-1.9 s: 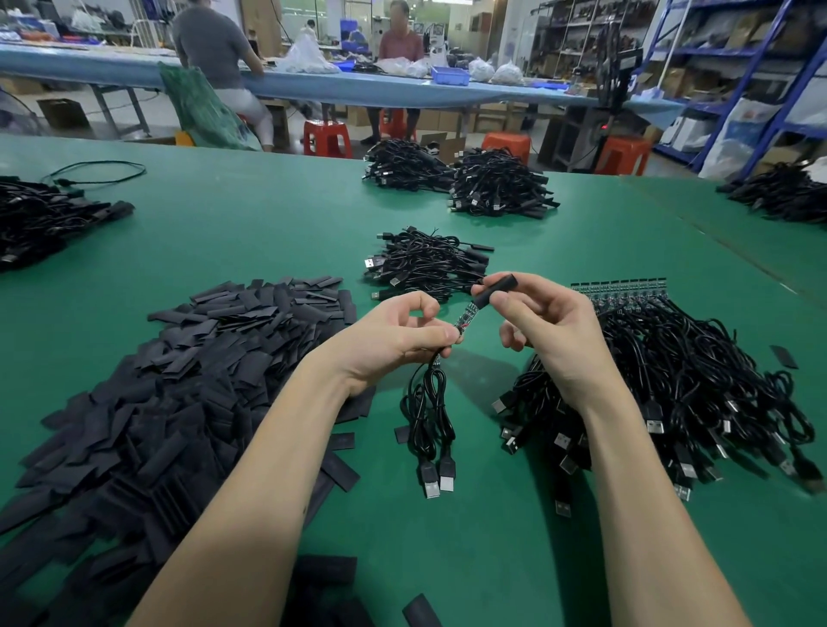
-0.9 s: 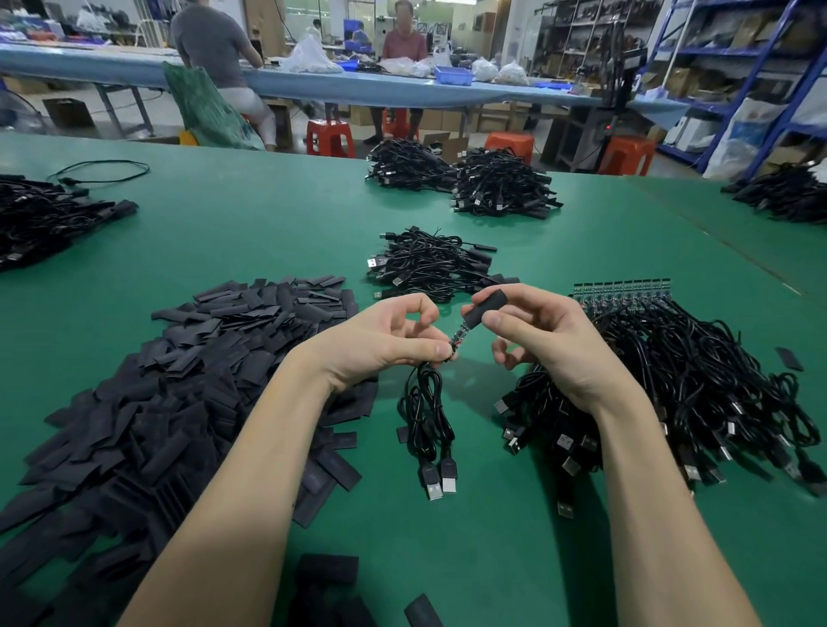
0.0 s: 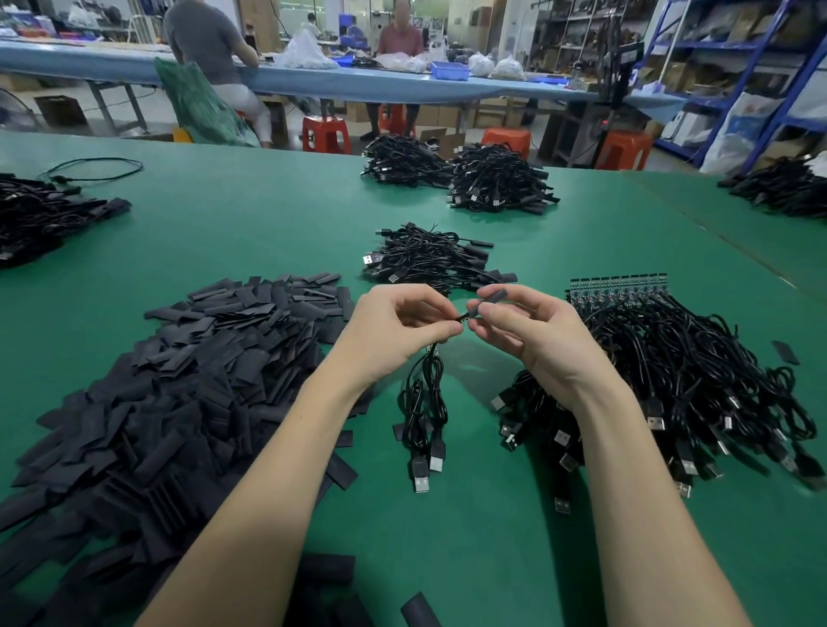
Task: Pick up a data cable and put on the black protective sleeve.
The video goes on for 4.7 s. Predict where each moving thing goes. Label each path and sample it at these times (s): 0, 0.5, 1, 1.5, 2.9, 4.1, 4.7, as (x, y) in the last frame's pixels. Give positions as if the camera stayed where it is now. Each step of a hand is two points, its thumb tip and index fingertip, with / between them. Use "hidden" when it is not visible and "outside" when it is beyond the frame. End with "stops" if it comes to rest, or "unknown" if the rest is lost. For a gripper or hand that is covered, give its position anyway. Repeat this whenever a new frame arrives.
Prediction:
black USB cable: (433, 398) (433, 393) (435, 392) (440, 396) (463, 386) (451, 264) (444, 260)
black protective sleeve: (487, 303) (489, 301) (484, 304) (472, 293) (501, 281) (505, 244) (485, 245)
left hand: (465, 329)/(459, 317) (461, 330)/(462, 321) (463, 328)/(453, 309) (463, 325)/(454, 312) (467, 380)/(467, 359) (464, 273)/(463, 253) (435, 274)/(437, 270)
right hand: (482, 311)/(479, 298) (482, 303)/(475, 302) (480, 311)/(471, 305) (470, 297)/(471, 277) (501, 272)/(495, 267) (517, 276)/(529, 271) (490, 304)/(482, 302)

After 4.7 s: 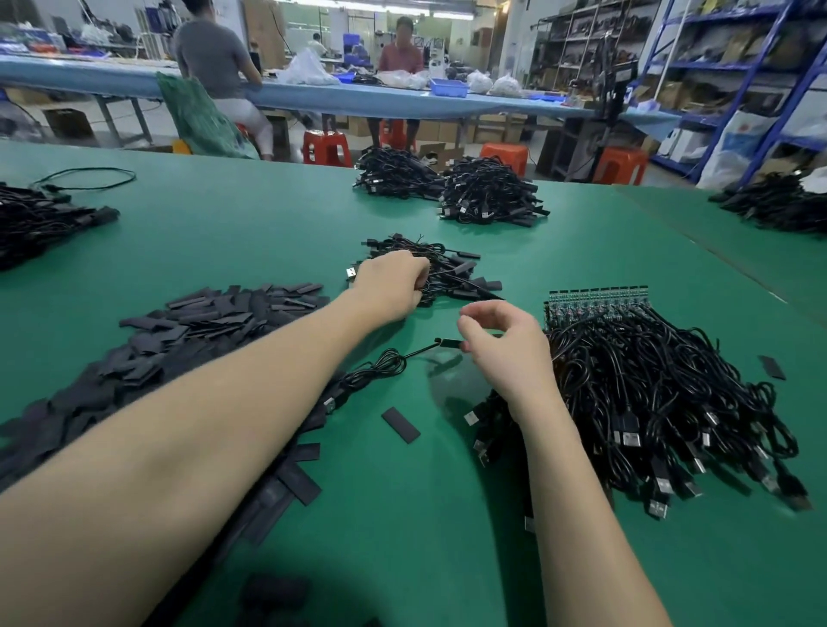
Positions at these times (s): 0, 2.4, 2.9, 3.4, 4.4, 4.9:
black USB cable: (375, 370) hidden (383, 413) (381, 404) (378, 397) (373, 403)
black protective sleeve: hidden hidden (403, 295) (412, 308) (431, 333) (443, 315)
right hand: (467, 316)/(460, 313) (308, 349)/(314, 325) (409, 310)/(398, 285) (410, 359)/(420, 335) (420, 331)/(441, 328) (437, 312)/(446, 300)

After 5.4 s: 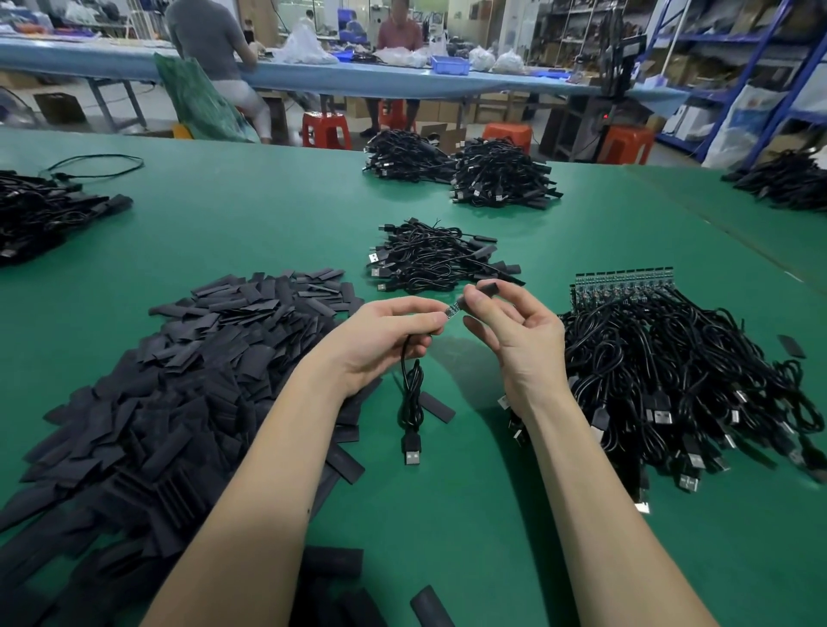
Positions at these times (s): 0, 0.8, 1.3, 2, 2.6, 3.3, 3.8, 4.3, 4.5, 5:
black USB cable: (411, 392) (409, 380) (416, 389) (427, 381) (440, 364) (443, 314) (437, 243) hidden hidden hidden
left hand: (444, 324)/(451, 315) (445, 315)/(446, 306) (451, 322)/(454, 314) (453, 314)/(448, 310) (468, 315)/(455, 306) (467, 298)/(461, 288) (428, 254)/(427, 245) (434, 278)/(423, 245) (446, 263)/(430, 248) (589, 258)/(588, 265)
right hand: (466, 295)/(477, 285) (473, 297)/(475, 292) (471, 298)/(469, 295) (466, 289)/(473, 274) (485, 283)/(491, 271) (509, 275)/(516, 289) (479, 302)/(482, 294) (479, 296)/(481, 290) (483, 296)/(483, 289) (574, 279)/(568, 291)

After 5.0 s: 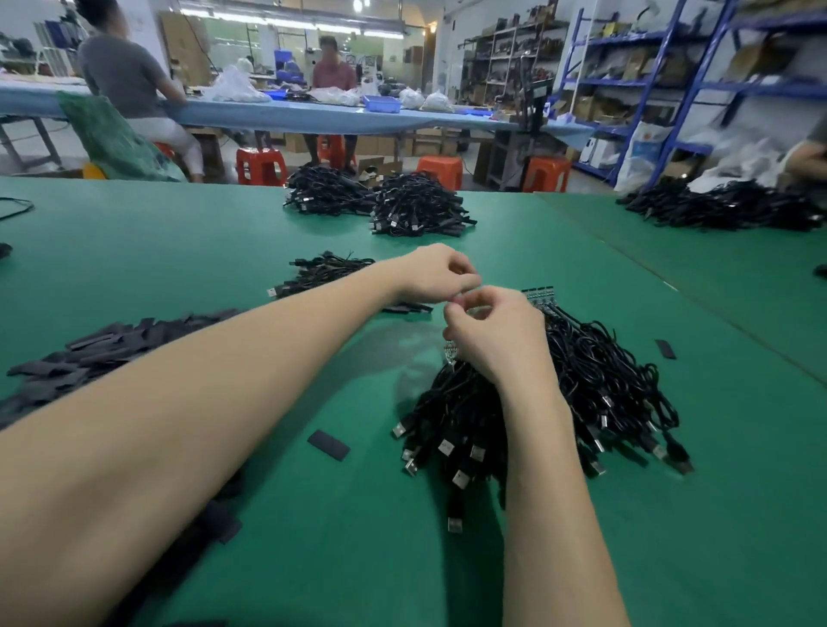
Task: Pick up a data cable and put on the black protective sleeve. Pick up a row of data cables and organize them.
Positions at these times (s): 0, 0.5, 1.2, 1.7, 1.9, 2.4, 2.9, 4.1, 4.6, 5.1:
row of USB cables on circuit board strip: (562, 349) (501, 360) (444, 324) (354, 377) (346, 418) (326, 447) (322, 459) (304, 489) (305, 479) (305, 479)
black USB cable: hidden hidden hidden hidden hidden hidden hidden (403, 386) (364, 358) (375, 434)
left hand: (475, 283)/(477, 289) (503, 293)/(498, 299) (426, 275)/(440, 273) (330, 304)/(340, 303) (323, 343)/(331, 347) (332, 324)/(322, 357) (357, 297)/(345, 348) (359, 340)/(369, 369) (355, 313)/(376, 359) (346, 329)/(350, 346)
right hand: (452, 306)/(451, 317) (507, 312)/(503, 321) (508, 236)/(521, 243) (422, 273)/(417, 296) (398, 331)/(391, 336) (364, 344)/(367, 343) (354, 339)/(362, 350) (384, 277)/(386, 285) (378, 276)/(380, 286) (338, 333)/(339, 334)

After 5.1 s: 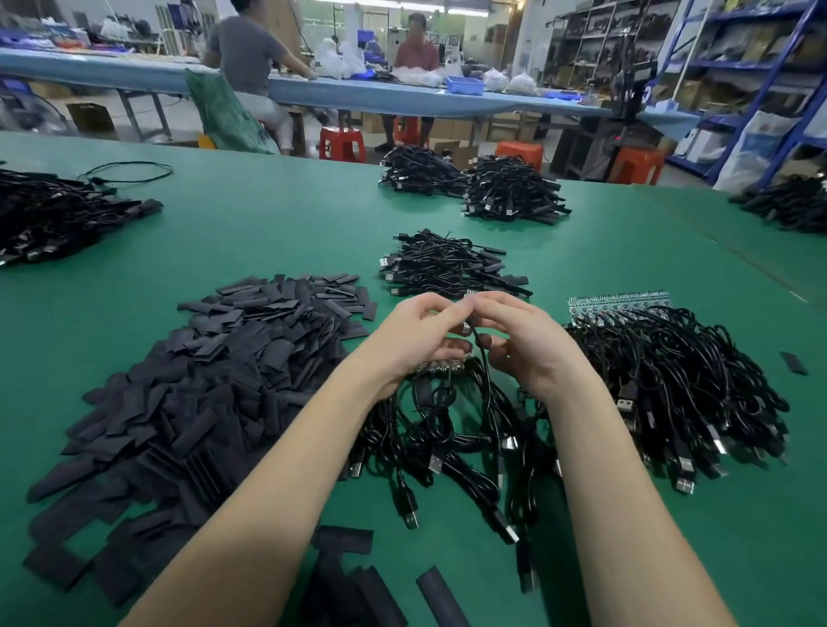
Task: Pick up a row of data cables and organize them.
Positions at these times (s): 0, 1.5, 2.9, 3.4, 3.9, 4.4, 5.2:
black USB cable: (490, 401) (497, 401) (469, 412) (446, 406) (430, 402) stops
black protective sleeve: hidden (414, 252) (500, 295) (500, 292) (491, 320) (487, 317) (501, 309)
left hand: (473, 299)/(469, 317) (453, 332)/(448, 328) (465, 334)/(465, 326) (467, 337)/(467, 327) (470, 353)/(465, 334) (463, 348)/(454, 327) (474, 339)/(476, 319)
right hand: (464, 303)/(463, 304) (396, 270)/(400, 266) (496, 297)/(494, 284) (497, 301)/(495, 284) (486, 326)/(481, 310) (482, 325)/(481, 306) (496, 306)/(489, 306)

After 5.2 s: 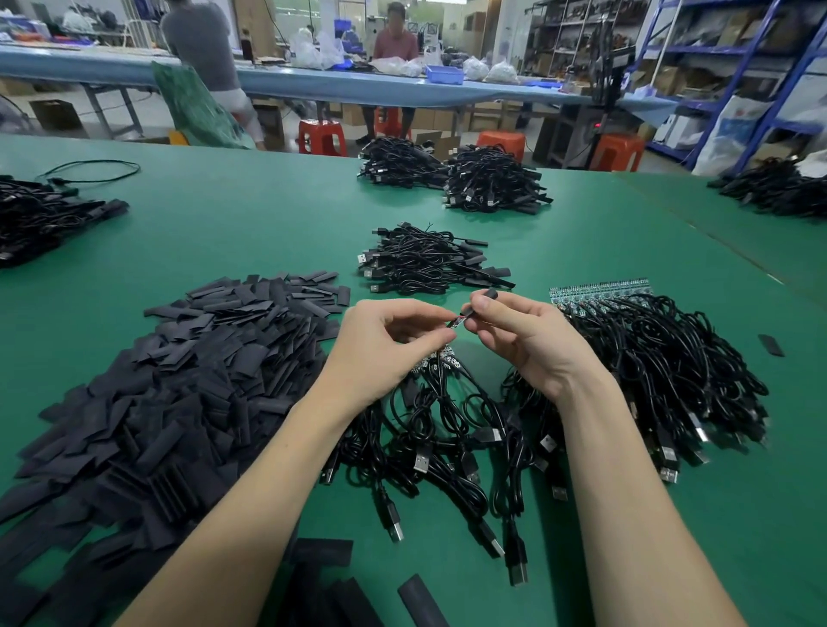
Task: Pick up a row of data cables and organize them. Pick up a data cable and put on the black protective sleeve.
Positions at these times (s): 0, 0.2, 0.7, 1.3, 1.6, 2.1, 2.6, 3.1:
black USB cable: (413, 398) (416, 398) (421, 397) (442, 396) (440, 391) (458, 315) (428, 239) hidden
black protective sleeve: (479, 304) (475, 306) (459, 316) (451, 307) (450, 300) (514, 273) hidden hidden
left hand: (452, 335)/(454, 315) (451, 340)/(455, 325) (452, 342)/(441, 323) (449, 328)/(440, 320) (450, 324)/(441, 319) (466, 328)/(441, 304) (412, 216)/(420, 215) (432, 291)/(420, 308)
right hand: (474, 300)/(467, 301) (470, 307)/(462, 303) (456, 320)/(446, 313) (450, 302)/(449, 281) (451, 302)/(448, 286) (519, 260)/(524, 254) (483, 298)/(485, 296) (448, 344)/(456, 344)

